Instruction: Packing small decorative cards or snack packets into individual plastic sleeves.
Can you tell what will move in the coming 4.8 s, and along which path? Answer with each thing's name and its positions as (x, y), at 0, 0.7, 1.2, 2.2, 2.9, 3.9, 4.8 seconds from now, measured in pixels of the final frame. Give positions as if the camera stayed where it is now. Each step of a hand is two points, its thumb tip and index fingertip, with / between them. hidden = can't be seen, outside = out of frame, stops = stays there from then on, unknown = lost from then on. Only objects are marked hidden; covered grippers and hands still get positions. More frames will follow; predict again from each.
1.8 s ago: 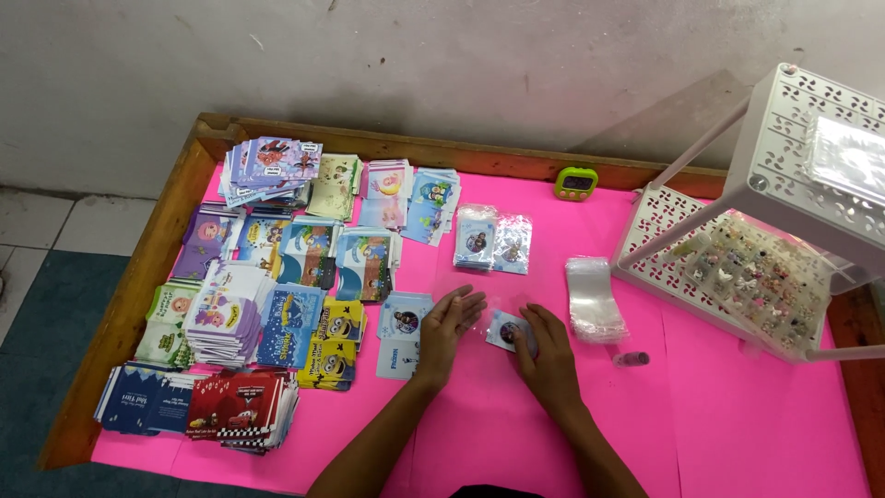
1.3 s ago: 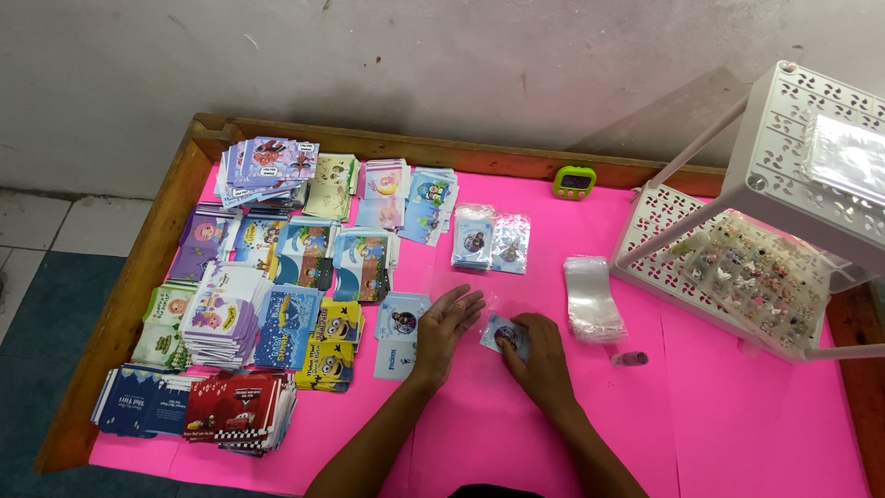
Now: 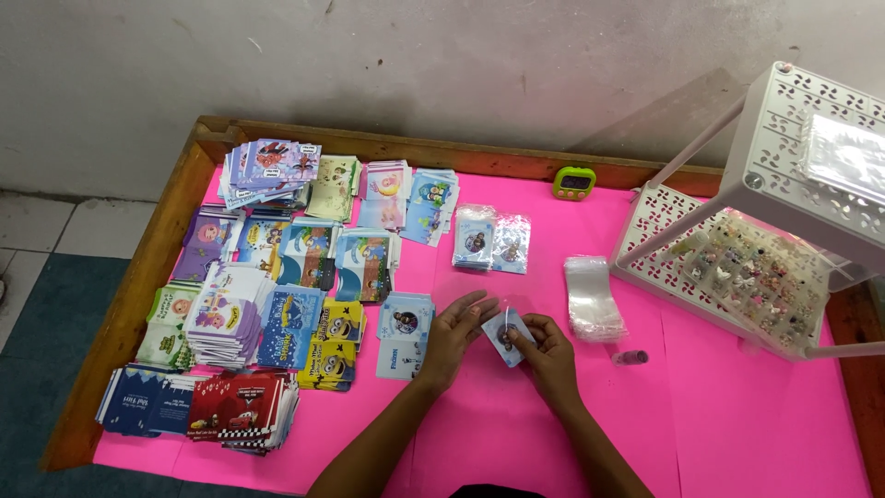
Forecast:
small blue cartoon card in clear sleeve: (507, 338) (510, 335) (498, 320) (511, 318) stops
left hand: (479, 307)/(486, 290) (493, 326)/(491, 301) (490, 313)/(476, 290) (493, 315)/(492, 310) (492, 317)/(492, 313) (493, 319)/(492, 319) (495, 323)/(494, 320)
right hand: (507, 335)/(516, 319) (507, 334)/(520, 314) (513, 334)/(527, 310) stops

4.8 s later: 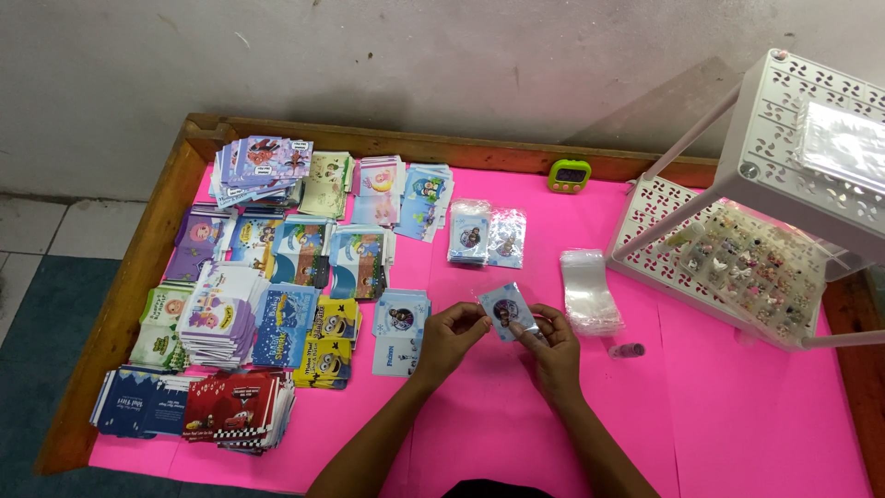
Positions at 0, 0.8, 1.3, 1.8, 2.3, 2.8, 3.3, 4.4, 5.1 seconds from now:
small blue cartoon card in clear sleeve: (507, 311) (501, 313) (502, 313) (500, 316) (492, 296) (513, 309) (504, 313) stops
left hand: (491, 319)/(490, 316) (470, 302)/(474, 295) (467, 303)/(474, 294) (469, 304)/(477, 298) (470, 307)/(467, 298) (492, 315)/(492, 300) (487, 317)/(485, 312) (457, 293)/(462, 298) (505, 326)/(501, 317)
right hand: (512, 329)/(529, 306) (510, 329)/(529, 305) (509, 332)/(529, 304) (511, 329)/(529, 303) (556, 308)/(544, 293) (510, 324)/(515, 326) (507, 328)/(508, 324) stops

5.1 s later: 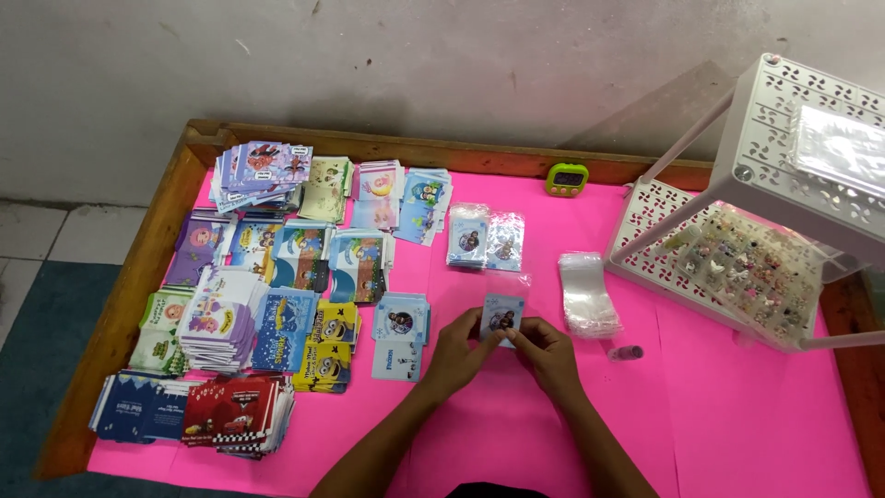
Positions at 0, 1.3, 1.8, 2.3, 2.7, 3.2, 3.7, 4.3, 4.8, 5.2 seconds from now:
small blue cartoon card in clear sleeve: (502, 320) (502, 344) (502, 329) (514, 272) (500, 248) stops
light blue envelope card with white back: (398, 338) (398, 338) (398, 338) (398, 338) (398, 338) (398, 338) (398, 338) (396, 340) (396, 341) (453, 290)
left hand: (504, 329)/(500, 320) (498, 333)/(496, 342) (485, 325)/(489, 318) (473, 309)/(471, 294) (456, 301)/(462, 293) (449, 297)/(456, 290) (403, 301)/(402, 285) (408, 311)/(403, 295) (401, 299)/(402, 296) (458, 320)/(457, 323)
right hand: (505, 333)/(508, 334) (513, 334)/(516, 322) (522, 326)/(552, 288) (523, 291)/(533, 284) (514, 264)/(522, 258) (509, 264)/(520, 257) (494, 331)/(506, 312) (506, 346)/(511, 327) (504, 345)/(508, 329) (589, 360)/(616, 358)

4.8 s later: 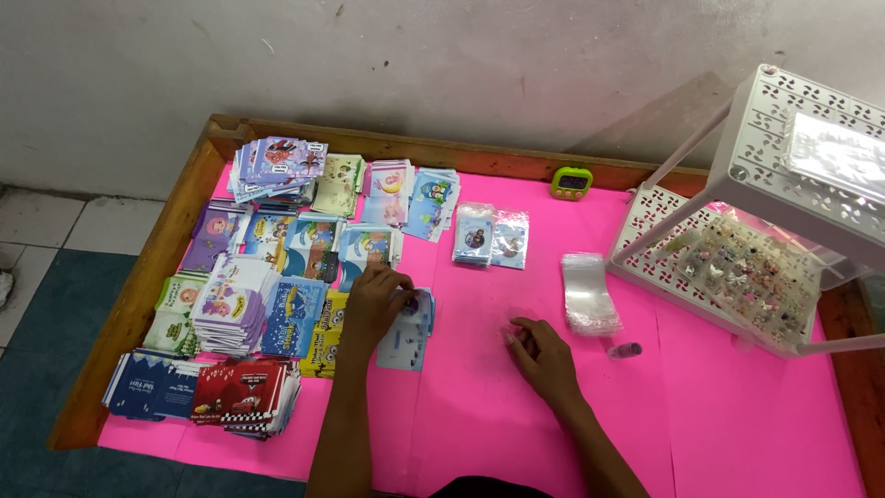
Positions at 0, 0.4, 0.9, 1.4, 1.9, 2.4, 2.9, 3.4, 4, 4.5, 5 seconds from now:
light blue envelope card with white back: (404, 331) (462, 280) (500, 328) stops
small glue stick: (625, 350) (625, 351) (626, 353) (532, 364) (535, 367) (528, 337) (536, 352) (536, 369) (532, 349) (524, 372) (513, 388)
left hand: (410, 291)/(411, 287) (466, 309)/(465, 311) (503, 345)/(502, 329) (500, 338)/(506, 321) (498, 333)/(504, 326) stops
right hand: (509, 338)/(513, 323) (592, 352)/(618, 349) (613, 353)/(632, 347) (523, 366)/(530, 344) (525, 372)/(529, 351) (518, 341)/(522, 324) (526, 354)/(530, 333) (527, 371)/(532, 352) (523, 350)/(527, 335) (517, 376)/(524, 352) (504, 393)/(502, 367)

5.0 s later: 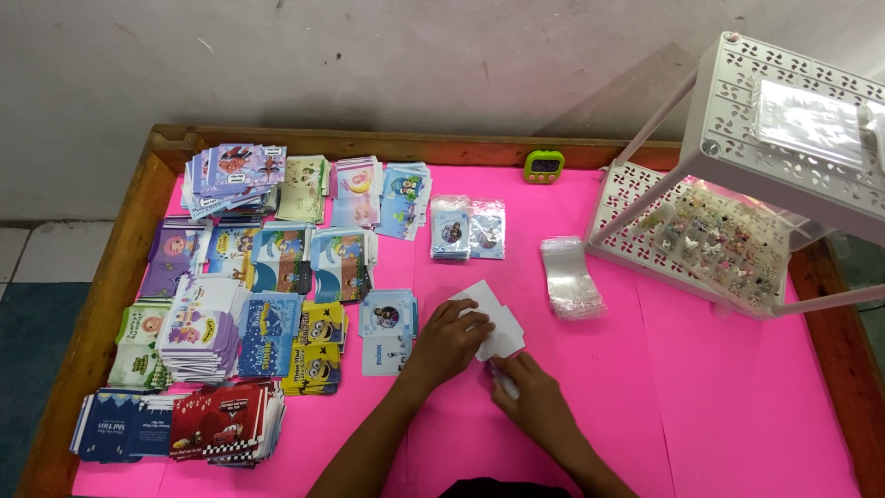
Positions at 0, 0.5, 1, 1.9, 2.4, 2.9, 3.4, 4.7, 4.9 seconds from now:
small glue stick: (505, 380) (518, 337) (531, 341) (510, 373) (516, 321) (524, 337) (520, 354) (517, 360) (519, 367)
right hand: (496, 389)/(492, 362) (512, 341)/(514, 324) (521, 344)/(528, 319) (499, 373)/(502, 364) (505, 321)/(513, 314) (513, 335)/(523, 329) (510, 353)/(519, 349) (507, 360)/(518, 356) (506, 367)/(504, 358)

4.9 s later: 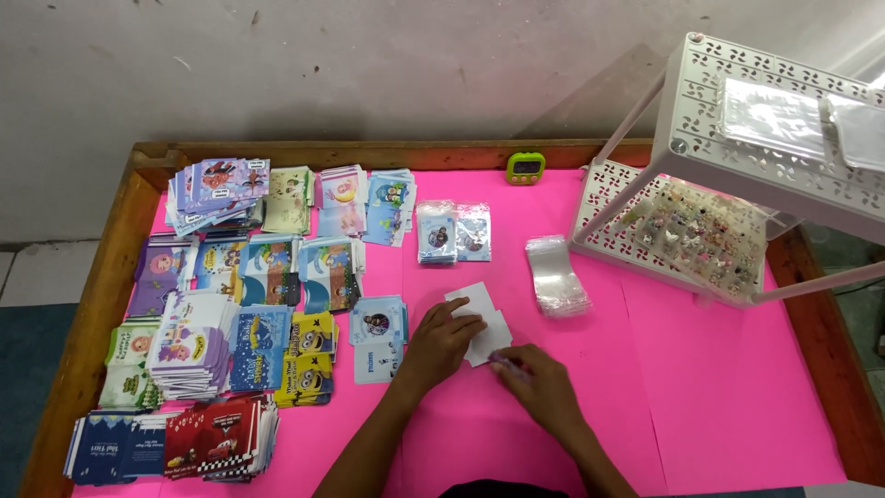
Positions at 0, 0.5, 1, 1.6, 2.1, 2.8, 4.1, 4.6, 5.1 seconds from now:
small glue stick: (509, 367) (604, 318) (593, 317) stops
left hand: (468, 331)/(483, 324) (469, 330)/(480, 319) (481, 369)/(477, 332) (458, 348)/(473, 328) (453, 350)/(474, 324) (452, 352)/(473, 327) (453, 352)/(472, 327) (467, 341)/(464, 325) (469, 320)/(469, 301)
right hand: (495, 367)/(494, 358) (584, 323)/(602, 314) (503, 374)/(505, 347) (494, 342)/(489, 331) (466, 352)/(480, 365) (507, 346)/(519, 358) (492, 352)/(505, 364) (485, 332)/(488, 303) (485, 330)/(481, 299)

